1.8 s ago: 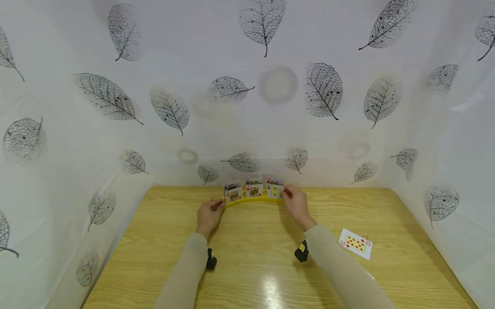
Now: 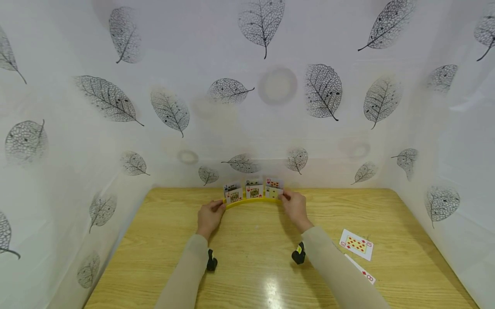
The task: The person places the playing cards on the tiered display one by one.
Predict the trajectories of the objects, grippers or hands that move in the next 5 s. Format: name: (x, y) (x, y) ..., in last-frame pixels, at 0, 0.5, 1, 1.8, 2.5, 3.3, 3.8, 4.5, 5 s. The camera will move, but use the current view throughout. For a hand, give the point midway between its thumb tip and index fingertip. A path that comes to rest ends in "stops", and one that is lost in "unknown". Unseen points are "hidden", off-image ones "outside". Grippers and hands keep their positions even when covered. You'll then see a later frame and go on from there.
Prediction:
right hand: (279, 195) (280, 194) (283, 194) (300, 195) (326, 202) (349, 217) (352, 231) (354, 240) (354, 242)

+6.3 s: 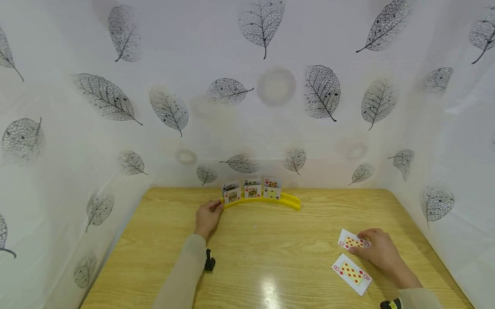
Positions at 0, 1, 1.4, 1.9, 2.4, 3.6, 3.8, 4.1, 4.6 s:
ten of diamonds playing card: (354, 243) (355, 245) (355, 245) (349, 235) (337, 218) (310, 195) (306, 194) (302, 192) (295, 191)
right hand: (354, 242) (354, 239) (357, 238) (355, 229) (345, 218) (317, 197) (314, 196) (310, 195) (303, 192)

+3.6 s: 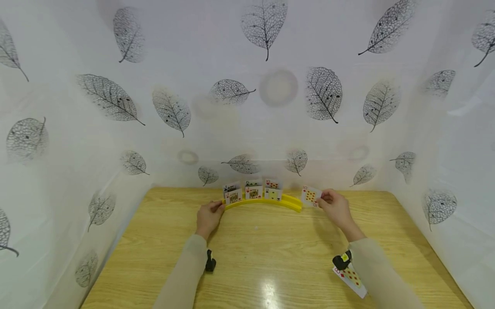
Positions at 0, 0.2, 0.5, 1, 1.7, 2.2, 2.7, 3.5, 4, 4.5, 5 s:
ten of diamonds playing card: (311, 197) (307, 196) (303, 194) (296, 192) stops
right hand: (318, 199) (315, 197) (311, 196) (304, 194) (302, 195) (302, 195) (308, 197) (330, 213) (339, 230) (342, 250) (343, 265)

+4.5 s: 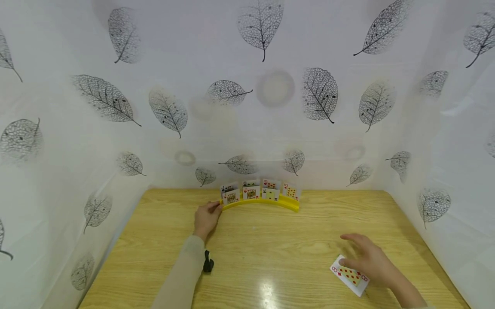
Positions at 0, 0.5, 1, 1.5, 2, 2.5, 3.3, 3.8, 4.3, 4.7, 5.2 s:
eight of diamonds playing card: (350, 276) (350, 275) (347, 271) (346, 268) (346, 269) (345, 267) (334, 252) (324, 236) (312, 224) (304, 214) (296, 205)
right hand: (339, 249) (340, 264) (339, 262) (339, 262) (340, 262) (338, 260) (334, 247) (327, 234) (316, 224) (309, 215) (302, 205)

